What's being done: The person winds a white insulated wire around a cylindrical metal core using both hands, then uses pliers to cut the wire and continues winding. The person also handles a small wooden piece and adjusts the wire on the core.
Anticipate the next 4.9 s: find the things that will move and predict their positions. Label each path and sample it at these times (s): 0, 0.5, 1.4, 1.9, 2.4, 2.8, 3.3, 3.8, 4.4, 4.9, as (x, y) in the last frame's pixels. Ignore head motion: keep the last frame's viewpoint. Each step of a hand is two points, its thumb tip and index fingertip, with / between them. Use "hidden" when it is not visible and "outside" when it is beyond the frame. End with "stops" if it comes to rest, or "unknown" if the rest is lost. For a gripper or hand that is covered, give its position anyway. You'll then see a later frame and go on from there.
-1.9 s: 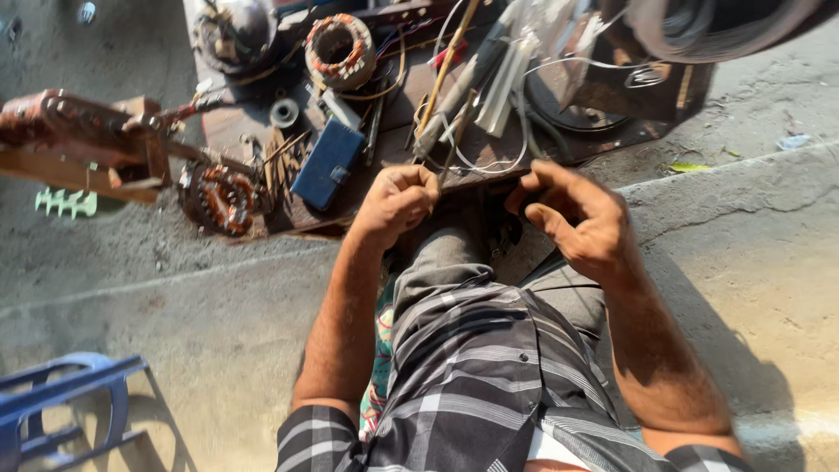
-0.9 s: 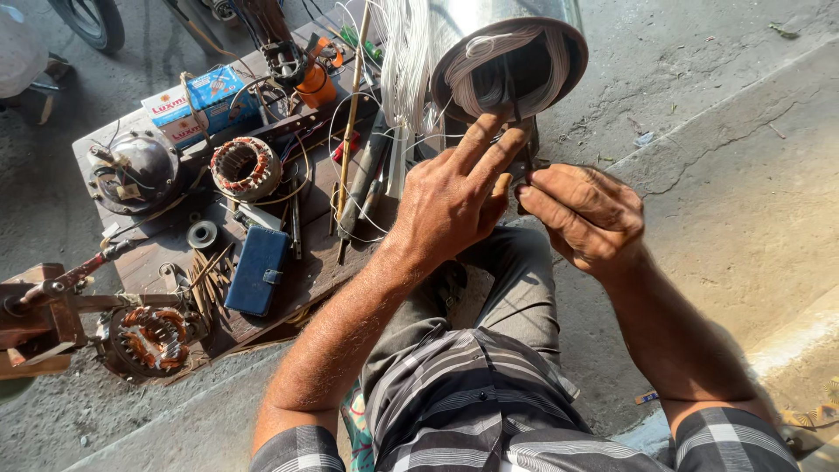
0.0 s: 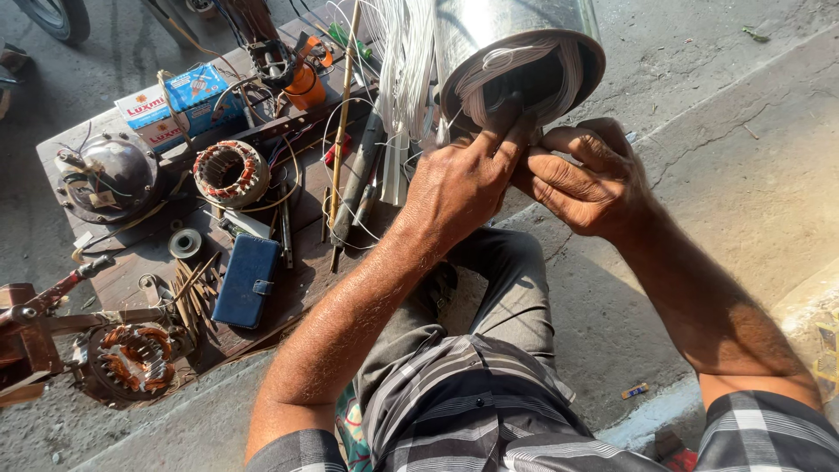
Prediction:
metal cylindrical motor core: (518, 56) (508, 39) (512, 48) (503, 51) (503, 58) (497, 24) (517, 2) (519, 100) stops
left hand: (503, 162)/(518, 123) (491, 159)/(512, 99) (504, 170)/(497, 140) (491, 169)/(483, 152) (486, 107)/(447, 36) (478, 72)/outside (483, 73)/outside (273, 144)/(252, 123) (328, 265)/(306, 247) (336, 251)/(332, 250)
right hand: (522, 180)/(534, 180) (513, 131)/(517, 122) (529, 83)/(533, 79) (535, 73)/(542, 76) (521, 72)/(595, 11) (525, 60)/(585, 0) (546, 37)/outside (551, 139)/(602, 104) (445, 311)/(445, 286) (438, 328)/(438, 301)

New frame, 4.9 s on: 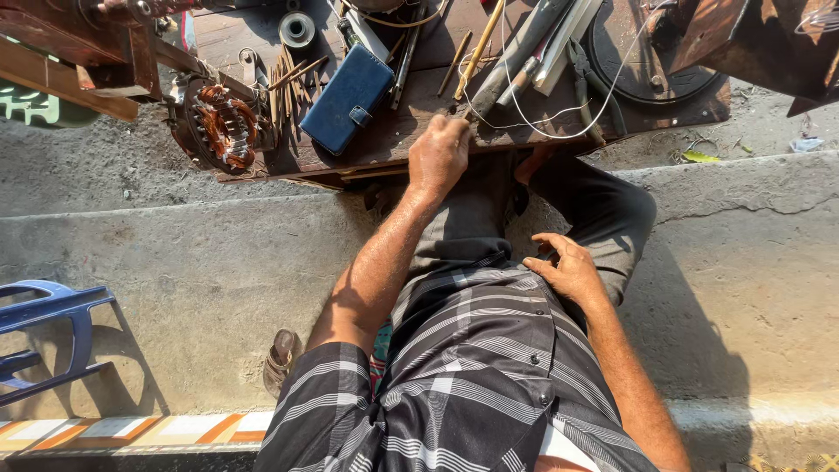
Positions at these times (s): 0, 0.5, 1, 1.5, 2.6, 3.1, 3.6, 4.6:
thin wooden strip: (463, 114) (456, 110) (425, 103) (425, 100) (426, 124) (726, 251) (716, 318) outside
left hand: (466, 128)/(462, 125) (441, 126)/(436, 126) (415, 122)/(396, 109) (416, 118)/(382, 88) (409, 146)/(409, 147) (627, 224)/(631, 213) outside outside
right hand: (524, 261)/(536, 235) (525, 260)/(536, 237) (507, 230)/(514, 201) (497, 253)/(503, 225) (518, 261)/(522, 231) (766, 270)/(766, 255) (717, 315)/(770, 284) outside

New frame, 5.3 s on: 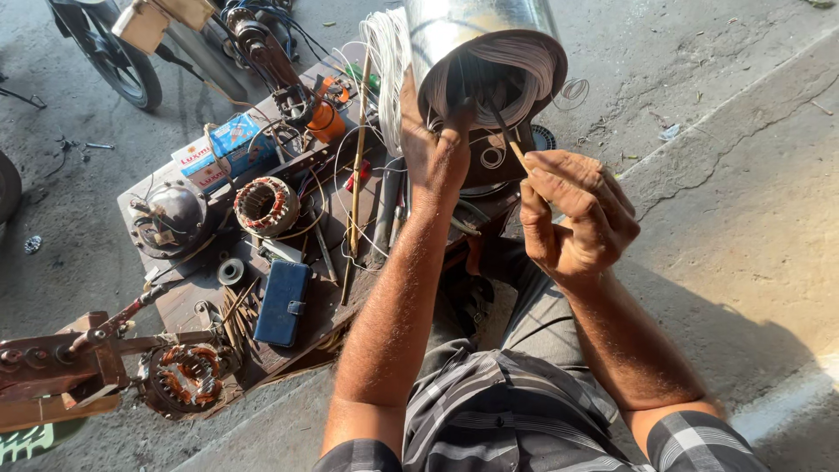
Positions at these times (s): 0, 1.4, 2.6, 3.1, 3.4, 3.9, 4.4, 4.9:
metal cylindrical motor core: (486, 58) (495, 57) (488, 59) hidden hidden hidden (464, 95) (464, 95)
thin wooden strip: (513, 144) (473, 133) hidden hidden hidden hidden hidden hidden
dark-handled pliers: (467, 218) (467, 218) (467, 218) (467, 218) (467, 218) (425, 201) (462, 223) (509, 262)
thin steel rod: (323, 248) (323, 248) (323, 248) (323, 248) (323, 248) (310, 241) (317, 234) (325, 226)
left hand: (453, 106)/(404, 67) (458, 78)/outside (447, 93)/outside unknown
right hand: (525, 188)/(536, 177) (479, 178)/(479, 173) (466, 152)/(468, 171) (462, 181)/(461, 168) (462, 255)/(473, 248) (436, 228)/(447, 222) (466, 243)/(468, 250) (516, 290)/(516, 290)

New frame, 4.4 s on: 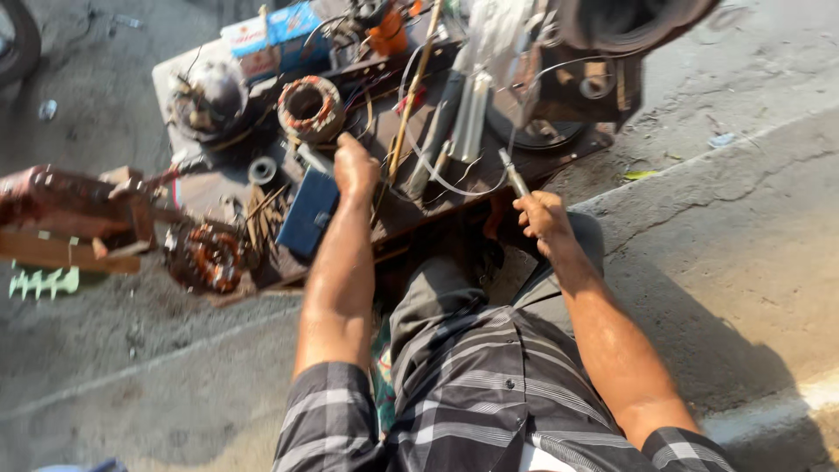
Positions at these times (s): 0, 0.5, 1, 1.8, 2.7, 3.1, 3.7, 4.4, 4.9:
dark-handled pliers: (516, 180) (556, 229) (553, 230) (619, 309) (586, 379) (597, 262) (569, 339) (593, 376) (616, 282)
thin steel rod: (362, 155) (377, 148) (372, 178) (561, 126) (581, 109) (587, 96) (581, 96) (573, 96) (574, 93)
left hand: (366, 157)/(352, 148) (375, 166)/(345, 125) (367, 180)/(380, 172) (595, 273)/(572, 254) (590, 242)/(597, 223) (593, 241)/(592, 217) (583, 234)/(581, 214) (579, 231)/(576, 215) (575, 227)/(574, 211)
right hand: (516, 200)/(515, 208) (556, 257)/(555, 258) (563, 269)/(566, 276) (586, 303)/(663, 295) (591, 307)/(623, 319) (587, 291)/(611, 275) (563, 324)/(570, 353) (571, 364)/(601, 382) (577, 289)/(595, 263)

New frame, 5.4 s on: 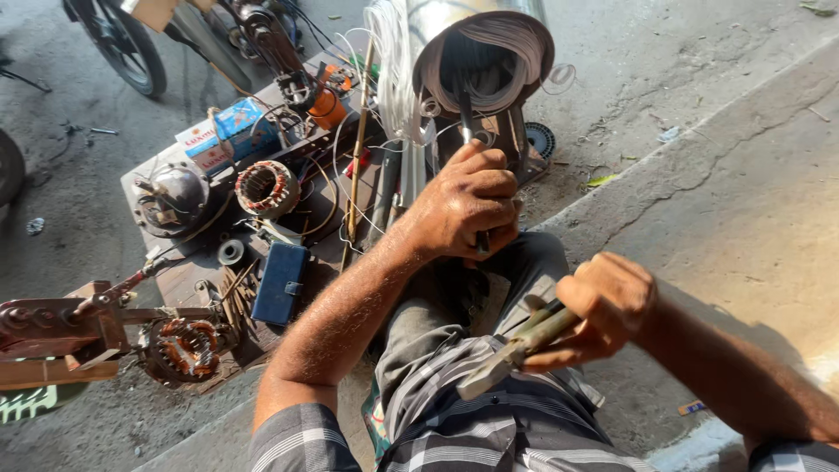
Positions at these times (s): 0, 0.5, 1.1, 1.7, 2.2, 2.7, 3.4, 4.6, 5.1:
dark-handled pliers: (522, 346) (508, 314) (524, 318) (515, 333) (501, 288) (506, 278) (502, 282) (474, 261) (446, 196)
thin steel rod: (467, 125) (464, 112) (462, 109) (467, 109) (470, 212) (471, 210) (475, 231) (246, 306) (322, 194)
left hand: (508, 226)/(510, 212) (502, 222)/(500, 206) (505, 202)/(486, 205) (510, 195)/(481, 204) (504, 205)/(479, 203) (507, 198)/(479, 199) (511, 192)/(472, 204) (333, 249)/(307, 271) (371, 237)/(368, 235)
right hand: (520, 311)/(536, 269) (523, 305)/(522, 287) (511, 296)/(502, 283) (516, 299)/(539, 265) (509, 275)/(497, 264) (509, 278)/(504, 256) (511, 291)/(494, 281) (494, 288)/(488, 254) (457, 217)/(458, 185)

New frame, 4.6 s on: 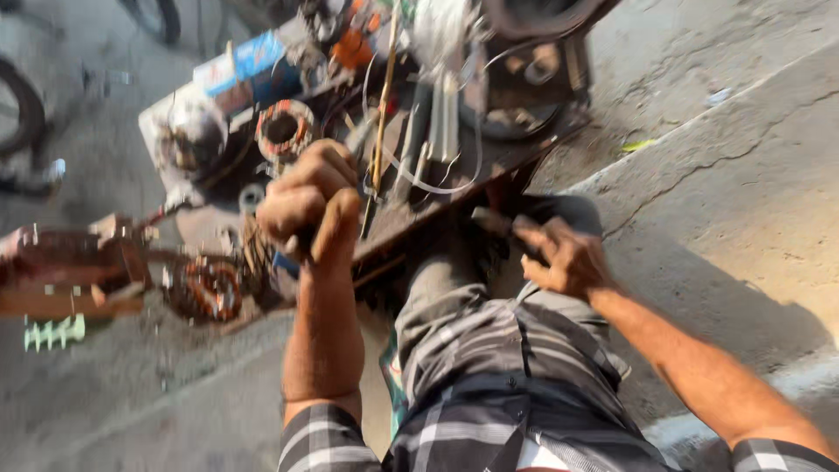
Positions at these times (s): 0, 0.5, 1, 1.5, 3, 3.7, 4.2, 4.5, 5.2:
metal cylindrical motor core: (548, 16) (548, 16) (548, 16) (548, 16) outside outside outside stops
bundle of white insulated wire: (443, 39) (443, 39) (443, 39) (443, 39) (443, 39) (443, 39) (443, 39) (443, 39) (579, 52)
rusty rotating metal stand: (531, 76) (531, 76) (531, 76) (531, 76) (531, 76) (531, 76) (531, 76) (531, 76) (500, 88)
dark-handled pliers: (509, 228) (476, 169) (488, 161) (488, 161) (488, 161) (488, 161) (488, 161) (488, 161) hidden
thin steel rod: (294, 245) (351, 165) (344, 172) (334, 180) stops
left hand: (375, 199)/(346, 224) (396, 212)/(394, 210) (376, 137)/(373, 121) (472, 153)/(463, 113) (508, 34)/outside (509, 50)/outside (436, 49)/(406, 5) (357, 66)/(332, 41) (542, 170)/(532, 134)
right hand: (524, 261)/(520, 225) (483, 193)/(486, 160) (566, 149)/(578, 140) (508, 103)/(512, 96) (515, 202)/(573, 185) (549, 256)/(573, 242) (600, 92)/(600, 98) outside (589, 64)/(598, 52)

